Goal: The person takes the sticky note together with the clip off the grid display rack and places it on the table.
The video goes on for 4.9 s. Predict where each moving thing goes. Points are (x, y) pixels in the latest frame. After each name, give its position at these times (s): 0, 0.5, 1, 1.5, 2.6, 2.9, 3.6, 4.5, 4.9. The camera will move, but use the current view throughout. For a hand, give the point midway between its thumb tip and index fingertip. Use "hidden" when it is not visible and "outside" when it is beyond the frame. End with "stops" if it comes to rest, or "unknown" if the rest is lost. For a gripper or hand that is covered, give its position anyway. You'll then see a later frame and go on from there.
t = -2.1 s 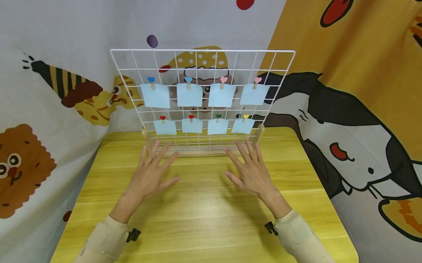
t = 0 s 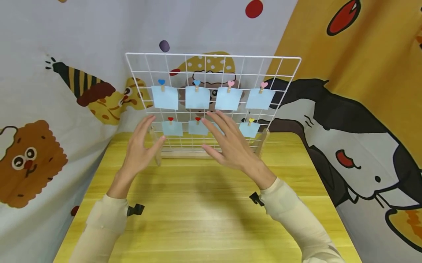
left hand: (160, 127) (154, 119) (155, 113) (154, 109) (156, 106) stops
right hand: (203, 132) (194, 122) (186, 113) (176, 104) (163, 89) (161, 89) stops

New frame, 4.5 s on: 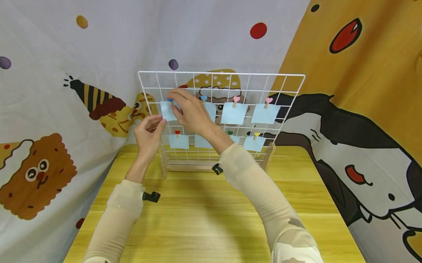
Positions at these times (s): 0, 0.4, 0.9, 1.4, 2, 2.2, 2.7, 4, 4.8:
light blue sticky note: (169, 111) (169, 111) (169, 111) (168, 111) (170, 114) (170, 115) (168, 123) (167, 157) (172, 169)
dark blue heart clip: (171, 101) (171, 101) (171, 101) (171, 101) (170, 100) (171, 101) (177, 112) (215, 148) (236, 158)
left hand: (164, 118) (164, 117) (165, 117) (164, 118) (164, 119) (164, 120) (159, 130) (159, 166) (164, 178)
right hand: (169, 101) (169, 100) (169, 100) (170, 100) (171, 97) (171, 99) (177, 112) (214, 148) (236, 158)

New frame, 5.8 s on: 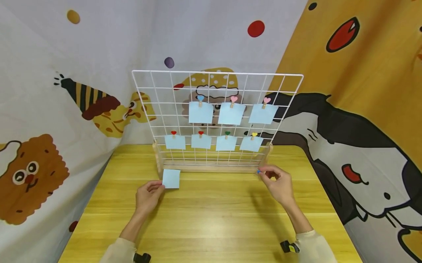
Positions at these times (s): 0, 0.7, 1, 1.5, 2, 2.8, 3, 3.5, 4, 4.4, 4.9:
dark blue heart clip: (259, 172) (272, 177) (273, 177) (271, 184) stops
right hand: (261, 173) (273, 177) (274, 179) (274, 182) (274, 183) (272, 182) (272, 182) (272, 182) (272, 182) (272, 181) (275, 177)

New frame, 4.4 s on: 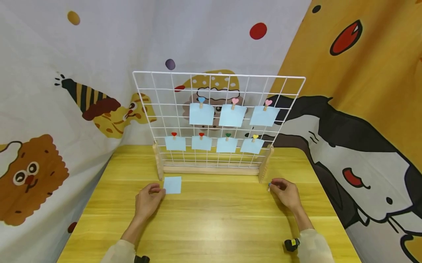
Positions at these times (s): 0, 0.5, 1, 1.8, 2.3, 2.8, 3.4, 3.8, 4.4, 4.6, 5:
left hand: (163, 188) (162, 184) (167, 173) (177, 156) (183, 144) (189, 136) (190, 133) (190, 128) (192, 124) stops
right hand: (273, 184) (275, 179) (277, 172) (261, 158) (247, 150) (236, 142) (225, 133) (217, 125) (212, 116) (210, 112) (207, 108)

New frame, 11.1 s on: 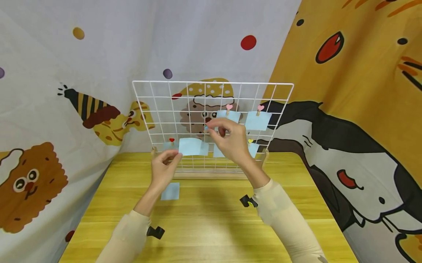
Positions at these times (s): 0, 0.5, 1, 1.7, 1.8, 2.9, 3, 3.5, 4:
light blue sticky note: (190, 147) (187, 156) (185, 165) (186, 178) (186, 179) (188, 190) stops
light blue heart clip: (206, 129) (217, 146) (236, 161) (256, 173) (258, 174) (275, 187) (275, 187) (279, 191) (279, 194)
left hand: (181, 154) (178, 164) (177, 173) (178, 186) (178, 186) (181, 198) stops
right hand: (209, 128) (219, 145) (238, 161) (258, 174) (260, 174) (278, 188) (278, 189) (281, 191) (283, 193)

